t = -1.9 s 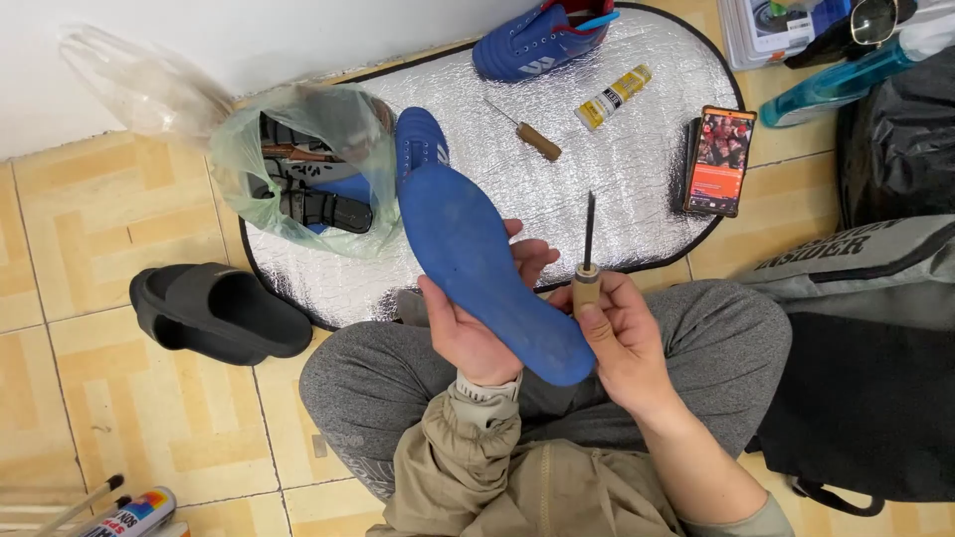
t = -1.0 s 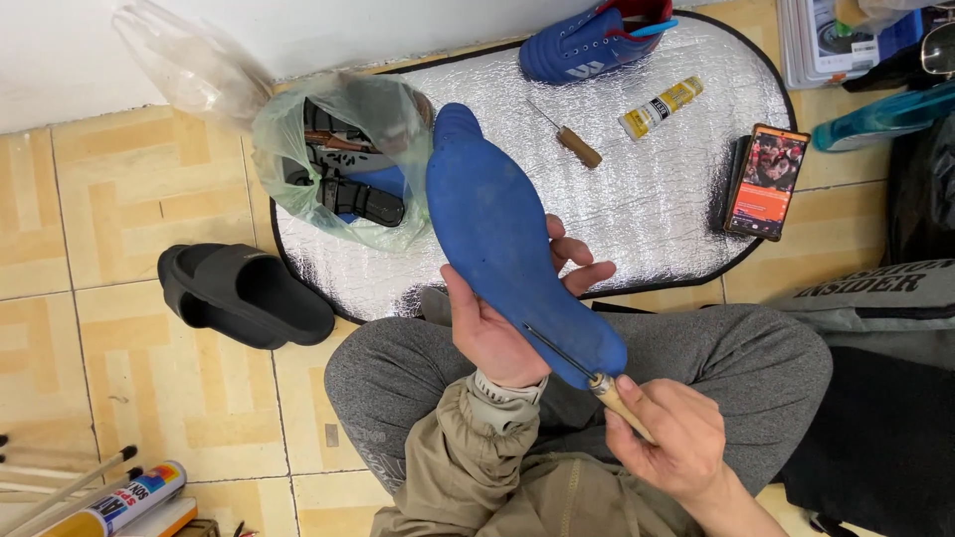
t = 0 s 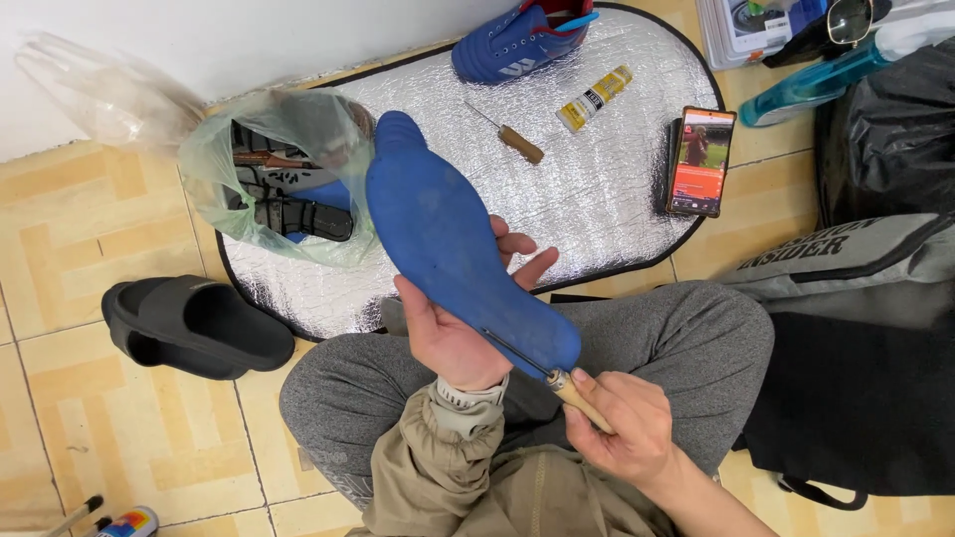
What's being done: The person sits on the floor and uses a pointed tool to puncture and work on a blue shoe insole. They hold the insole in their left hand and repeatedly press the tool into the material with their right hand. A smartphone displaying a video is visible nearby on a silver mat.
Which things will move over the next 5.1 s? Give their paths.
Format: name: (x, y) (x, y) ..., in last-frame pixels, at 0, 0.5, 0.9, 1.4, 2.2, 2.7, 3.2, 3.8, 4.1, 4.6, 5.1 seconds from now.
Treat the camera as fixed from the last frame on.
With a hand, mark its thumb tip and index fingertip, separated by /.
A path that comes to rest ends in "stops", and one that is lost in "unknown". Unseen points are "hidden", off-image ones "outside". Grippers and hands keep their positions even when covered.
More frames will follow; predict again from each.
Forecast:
blue shoe insole: (457, 261) (469, 264) (458, 262) (464, 267) (449, 272) (456, 273) (470, 279) (483, 272) (486, 272) (486, 271) (524, 283)
wooden-handled tool with dark pointed shaft: (554, 379) (552, 372) (554, 378) (547, 371) (582, 376) (580, 365) (583, 372) (590, 368) (591, 368) (600, 358) (605, 345)
left hand: (400, 278)/(471, 219) (412, 283)/(487, 224) (402, 281)/(471, 219) (410, 286)/(481, 225) (396, 300)/(461, 228) (406, 305)/(470, 231) (414, 304)/(489, 233) (426, 293)/(502, 229) (435, 290)/(507, 230) (434, 288)/(512, 229) (494, 286)/(566, 247)
right hand: (571, 400)/(575, 374) (568, 394)/(574, 370) (569, 398)/(574, 373) (562, 391)/(567, 368) (583, 382)/(571, 347) (565, 353)/(551, 327) (563, 373)/(554, 353) (566, 364)/(557, 352) (568, 362)/(559, 353) (582, 358)/(569, 339) (571, 343)/(562, 323)

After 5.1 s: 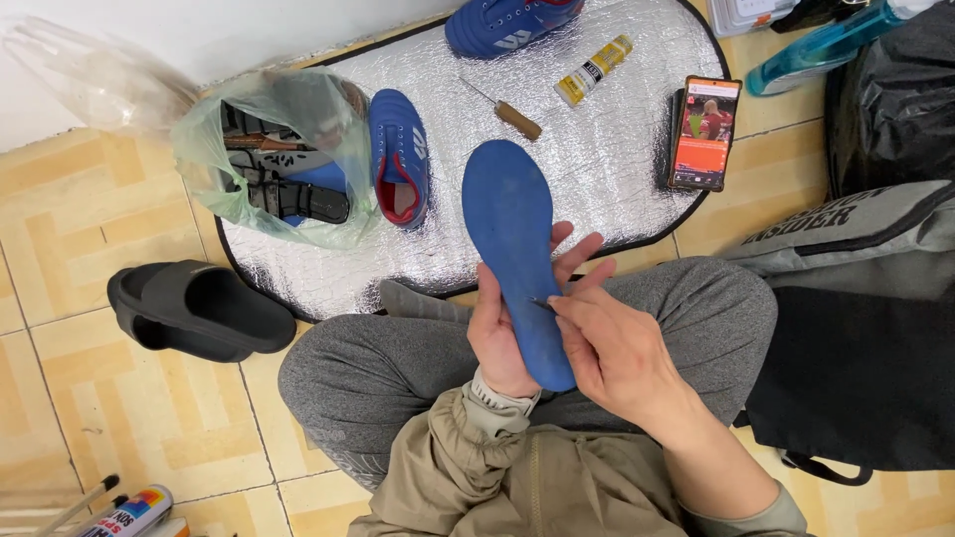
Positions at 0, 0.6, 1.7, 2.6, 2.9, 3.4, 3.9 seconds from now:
blue shoe insole: (516, 263) (503, 252) stops
wooden-handled tool with dark pointed shaft: (597, 322) (603, 348) (606, 334) (605, 338) stops
left hand: (485, 266)/(558, 225) (458, 281)/(552, 261) (472, 296)/(566, 266) stops
right hand: (563, 322)/(553, 301) (551, 348)/(538, 339) (563, 333)/(547, 334) stops

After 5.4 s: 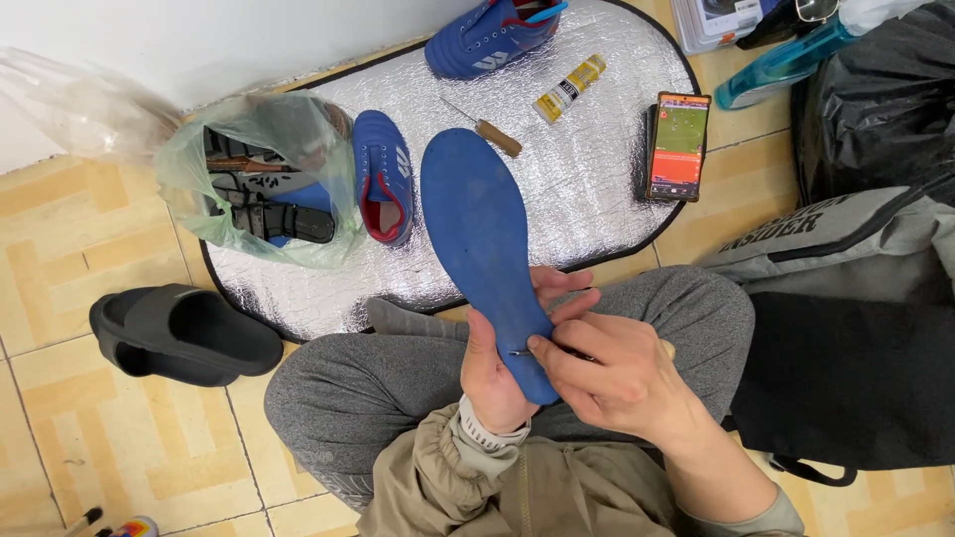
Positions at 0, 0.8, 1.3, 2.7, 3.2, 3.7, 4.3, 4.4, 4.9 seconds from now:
blue shoe insole: (486, 263) (485, 260) (483, 264) (473, 263) (467, 263) (468, 266) (474, 258) stops
left hand: (463, 318)/(551, 274) (467, 308)/(555, 268) (457, 310)/(543, 271) (450, 308)/(531, 270) (445, 307)/(519, 268) (449, 309)/(521, 267) (439, 299)/(529, 267) (441, 297)/(530, 265) (456, 306)/(525, 256)
right hand: (547, 350)/(523, 348) (551, 332)/(531, 331) (547, 340)/(527, 340) (540, 345)/(517, 341) (537, 339)/(510, 333) (536, 332)/(510, 330) (550, 344)/(523, 341) (548, 345)/(522, 345) (550, 349)/(528, 336)

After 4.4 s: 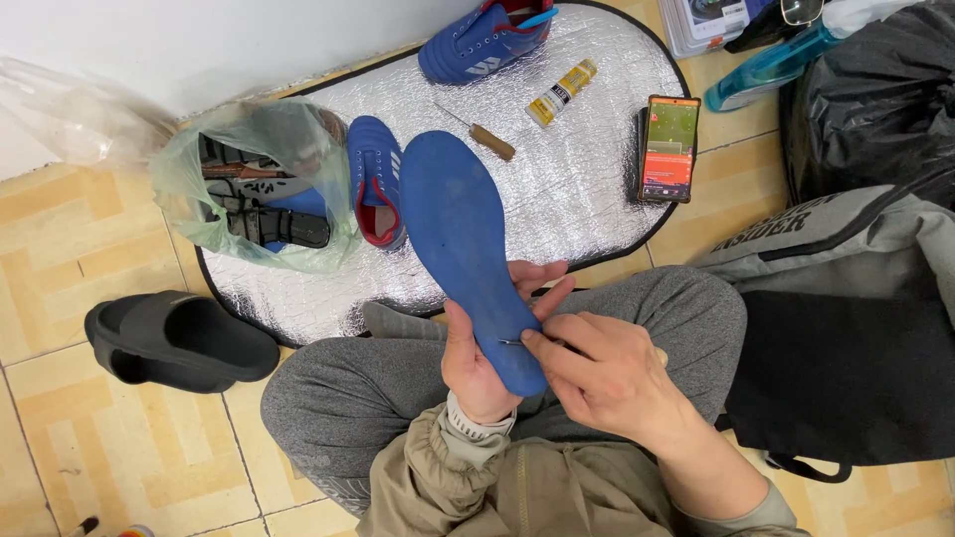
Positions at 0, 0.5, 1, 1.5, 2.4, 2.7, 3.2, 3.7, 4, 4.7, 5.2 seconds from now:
wooden-handled tool with dark pointed shaft: (580, 349) (575, 346) (571, 350) (568, 353) (570, 355) stops
left hand: (435, 299)/(524, 266) (451, 307)/(519, 258) (449, 304)/(514, 256) (448, 308)/(512, 256) (448, 311)/(514, 260) stops
right hand: (542, 345)/(517, 345) (544, 350)/(523, 336) (540, 355)/(522, 341) (537, 361)/(515, 348) (547, 364)/(523, 350) (547, 364)/(524, 352) (548, 369)/(527, 355) (547, 364)/(531, 357) (546, 365)/(533, 361) (542, 373)/(526, 363) (545, 371)/(521, 357)

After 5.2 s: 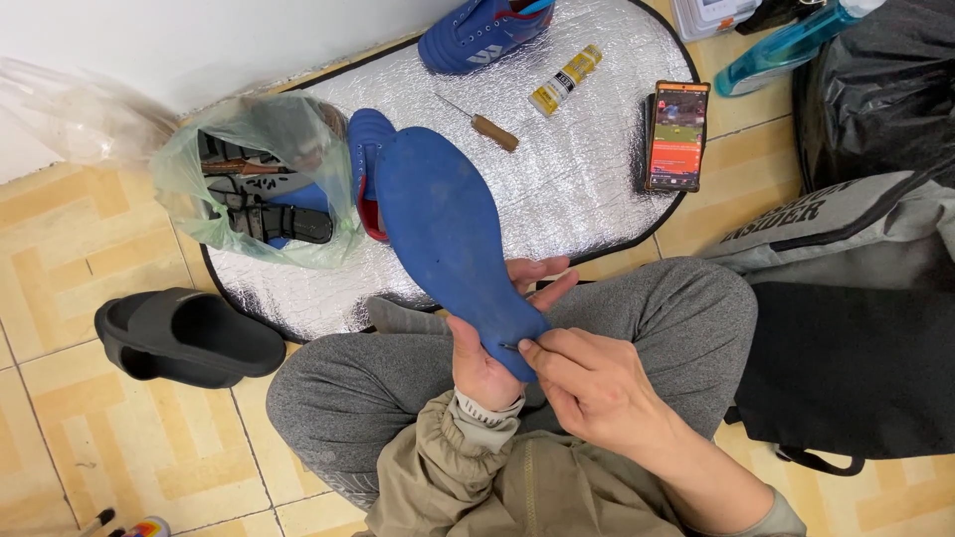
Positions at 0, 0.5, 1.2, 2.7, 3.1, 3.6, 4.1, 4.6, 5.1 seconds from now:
left hand: (449, 317)/(527, 261) (457, 320)/(525, 258) (458, 314)/(519, 252) (450, 306)/(511, 246) (449, 304)/(503, 242) (448, 302)/(497, 239) (446, 303)/(497, 241) (444, 305)/(494, 238) (449, 303)/(507, 242)
right hand: (545, 369)/(521, 355) (546, 373)/(521, 359) (544, 365)/(522, 348) (533, 363)/(517, 346) (536, 358)/(518, 343) (527, 354)/(516, 347) (534, 344)/(520, 334) (525, 361)/(510, 351) (534, 346)/(520, 335)

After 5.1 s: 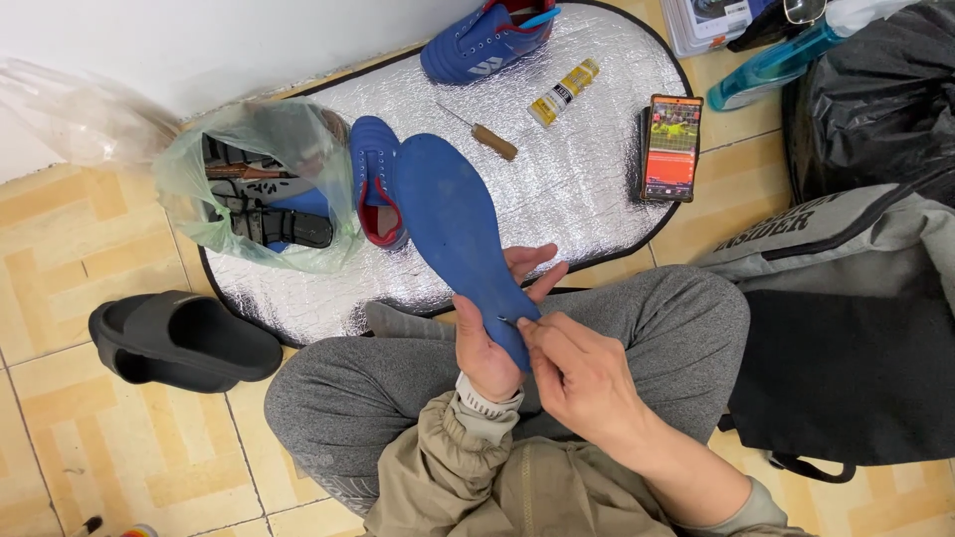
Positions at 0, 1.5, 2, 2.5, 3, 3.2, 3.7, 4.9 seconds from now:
blue shoe insole: (464, 249) (471, 248) (502, 252) (517, 259) stops
wooden-handled tool with dark pointed shaft: (564, 345) (563, 350) (593, 328) (608, 329) (608, 331) (609, 329) (610, 331) (609, 321)
left hand: (454, 301)/(511, 243) (459, 294)/(520, 241) (475, 284)/(537, 249) (476, 284)/(556, 254) (477, 284)/(558, 258) (482, 288)/(560, 259) stops
right hand: (537, 345)/(523, 334) (535, 351)/(524, 341) (559, 313)/(548, 308) (545, 323)/(534, 323) (547, 322)/(536, 322) (545, 324)/(539, 321) (548, 323)/(540, 325) (550, 312)/(550, 325)

